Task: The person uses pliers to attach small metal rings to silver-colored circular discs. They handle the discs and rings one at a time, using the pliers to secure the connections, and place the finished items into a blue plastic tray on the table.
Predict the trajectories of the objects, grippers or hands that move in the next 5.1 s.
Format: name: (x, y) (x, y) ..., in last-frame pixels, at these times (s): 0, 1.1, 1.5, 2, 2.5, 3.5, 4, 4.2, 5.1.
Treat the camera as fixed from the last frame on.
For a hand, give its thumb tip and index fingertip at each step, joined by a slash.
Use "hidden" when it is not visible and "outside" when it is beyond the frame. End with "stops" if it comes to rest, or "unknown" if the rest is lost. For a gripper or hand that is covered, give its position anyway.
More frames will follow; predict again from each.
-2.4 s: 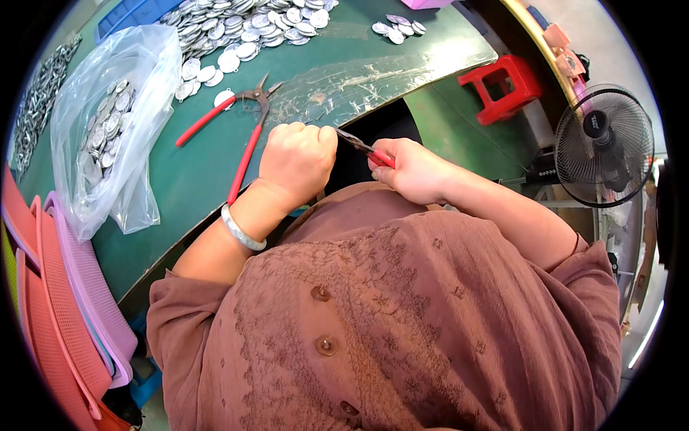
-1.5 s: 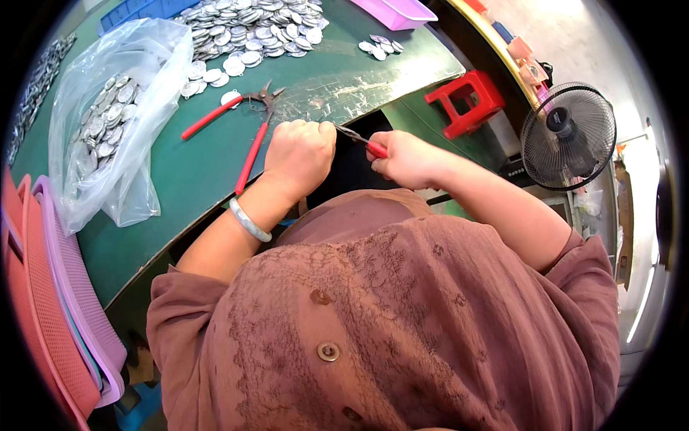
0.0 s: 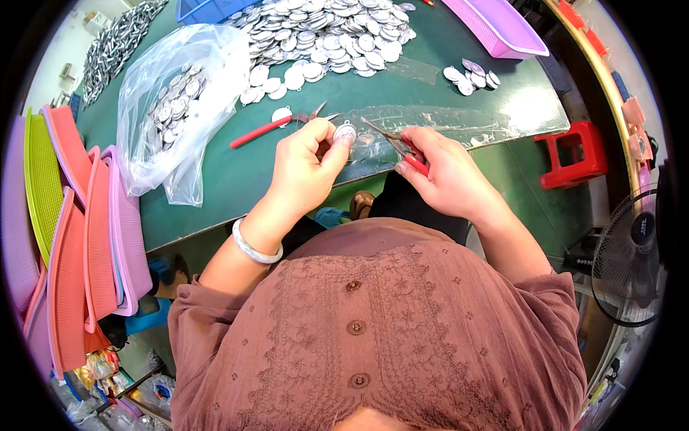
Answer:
small red-handled pliers: (401, 148) (393, 162) (385, 166) (376, 159) (371, 158) (368, 168) (366, 167) (378, 164) (545, 98)
silver disc with ring: (344, 135) (345, 143) (344, 140) (342, 132) (338, 132) (335, 139) (333, 138) (322, 125) (354, 110)
left hand: (346, 142)/(342, 146) (357, 144)/(349, 137) (355, 143)/(356, 136) (350, 136)/(351, 126) (343, 134)/(342, 133) (338, 140)/(346, 134) (336, 138)/(346, 133) (330, 126)/(340, 116) (332, 91)/(368, 95)
right hand: (403, 169)/(407, 149) (392, 186)/(391, 185) (383, 186)/(386, 195) (376, 176)/(384, 185) (372, 176)/(381, 181) (365, 177)/(377, 202) (364, 178)/(369, 201) (380, 178)/(380, 193) (535, 94)/(554, 98)

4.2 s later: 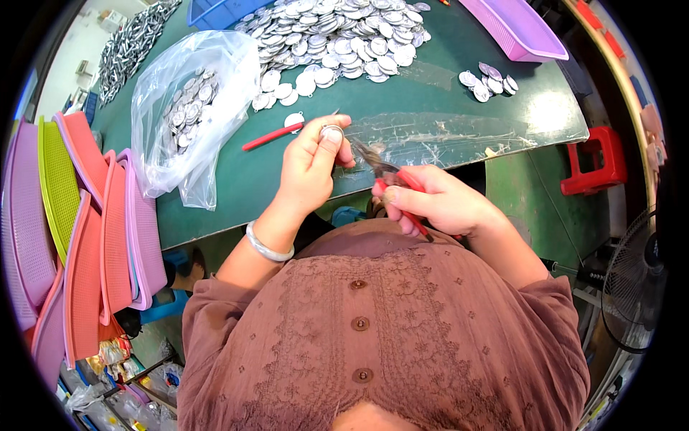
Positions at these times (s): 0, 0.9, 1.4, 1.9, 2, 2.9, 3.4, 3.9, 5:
small red-handled pliers: (388, 175) (565, 104) (543, 97) (552, 96) stops
silver disc with ring: (332, 134) (363, 119) (346, 128) (318, 130) (312, 136) (293, 171) (297, 212) (372, 209) (316, 150)
left hand: (339, 136)/(350, 124) (340, 101)/(378, 103) (339, 107)/(359, 119) (319, 119)/(332, 119) (313, 123)/(326, 122) (237, 145)/(308, 143) (252, 178)/(327, 173) (328, 176)/(385, 156) (306, 148)/(320, 148)
right hand: (388, 190)/(389, 203) (554, 100)/(573, 104) (533, 88)/(558, 84) (538, 96)/(538, 69) (537, 160)/(531, 133) outside (433, 212)/(427, 196) (403, 213)/(395, 213) (337, 153)/(335, 147)

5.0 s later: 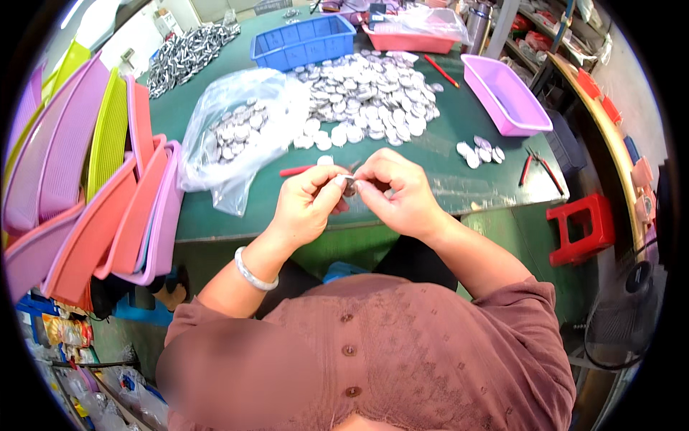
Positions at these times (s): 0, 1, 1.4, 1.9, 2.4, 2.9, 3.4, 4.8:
silver disc with ring: (348, 182) (315, 82) hidden hidden hidden hidden (307, 82) (309, 83)
blue plastic tray: (303, 42) (303, 42) (303, 42) (302, 48) (306, 53) (308, 54) (310, 58) (304, 51)
silver disc: hidden (309, 31) (318, 41) (332, 49) stops
left hand: (340, 179)/(349, 182) (315, 72)/(322, 73) (315, 75)/(323, 75) (314, 76)/(324, 74) (314, 76)/(324, 76) (313, 77)/(324, 76) stops
right hand: (363, 186)/(362, 181) (345, 32)/(346, 34) (332, 42)/(321, 43) (336, 38)/(332, 41) (333, 37)/(329, 40) (341, 36)/(340, 37) (337, 43)/(335, 41) (343, 48)/(338, 47)

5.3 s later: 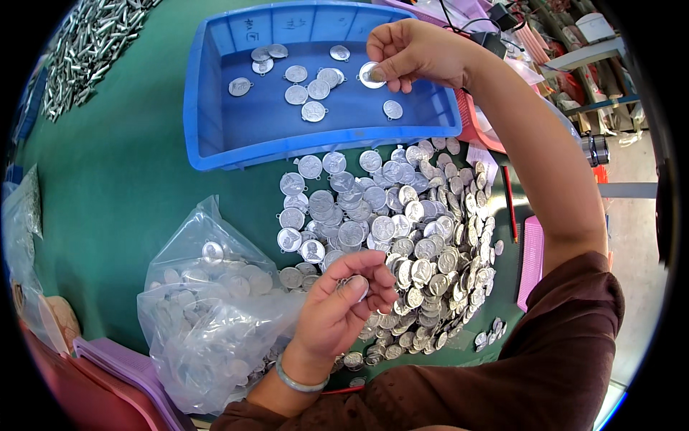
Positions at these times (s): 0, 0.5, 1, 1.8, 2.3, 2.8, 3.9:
silver disc with ring: (355, 288) (358, 294) (351, 295) (349, 294) (354, 318) (365, 312) (471, 399)
silver disc: (372, 74) (368, 77) (364, 79) (354, 68) (354, 68) (354, 68) hidden
left hand: (355, 282)/(375, 257) (340, 274)/(371, 253) (358, 283)/(377, 259) (357, 284)/(377, 260) (344, 274)/(373, 267) (368, 260)/(399, 261) (487, 382)/(489, 365)
right hand: (372, 79)/(381, 69) (399, 128)/(392, 116) (383, 87)/(374, 72) (389, 47)/(383, 46) (453, 70)/(440, 61) (588, 299)/(586, 286) (473, 389)/(466, 387)

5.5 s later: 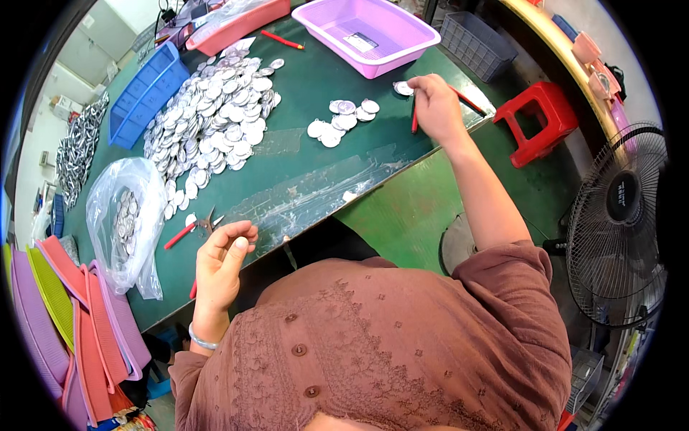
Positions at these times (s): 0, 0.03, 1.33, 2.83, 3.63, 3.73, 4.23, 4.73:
small bunch of silver discs: (342, 121) (342, 121) (342, 121) (321, 137) (332, 225) (335, 228) (330, 261) (243, 207)
left hand: (243, 238)/(249, 225) (243, 239)/(249, 226) (235, 249)/(239, 241) (332, 235)/(354, 233) (340, 203)/(359, 197) (339, 206)/(358, 201) (333, 220)/(353, 220) (225, 173)/(245, 157)
right hand: (416, 89)/(409, 84) (409, 94)/(402, 88) (375, 135)/(370, 103) (317, 158)/(308, 123) (337, 234)/(324, 220) (339, 239)/(327, 227) (342, 267)/(331, 251) (248, 219)/(226, 187)

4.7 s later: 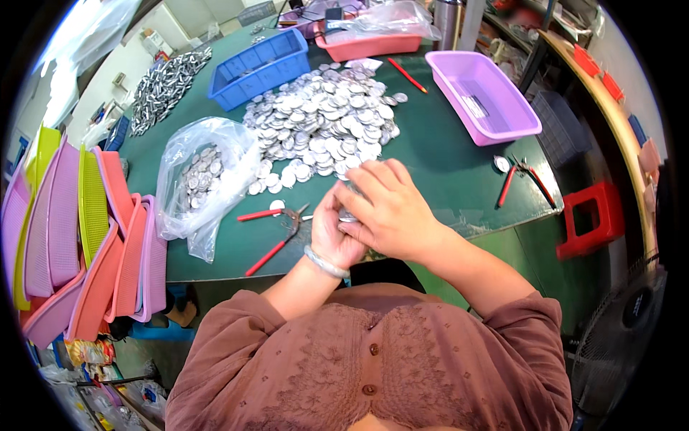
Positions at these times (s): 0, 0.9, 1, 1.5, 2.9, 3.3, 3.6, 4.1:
large red-handled pliers: (287, 220) (287, 220) (287, 220) (287, 220) (326, 153) (316, 138) (316, 140) (313, 148)
left hand: (339, 180)/(365, 174) (242, 60)/(240, 67) (258, 65)/(241, 66) (247, 58)/(255, 63) (307, 186)/(320, 187) (297, 157)/(315, 177) (298, 157)/(310, 180) (292, 156)/(304, 189)
right hand: (352, 230)/(348, 195) (386, 212)/(386, 192) (386, 210)/(387, 191) (383, 205)/(382, 190) (358, 199)/(353, 200) (355, 166)/(366, 173) (351, 170)/(360, 187) (362, 185)/(338, 214)

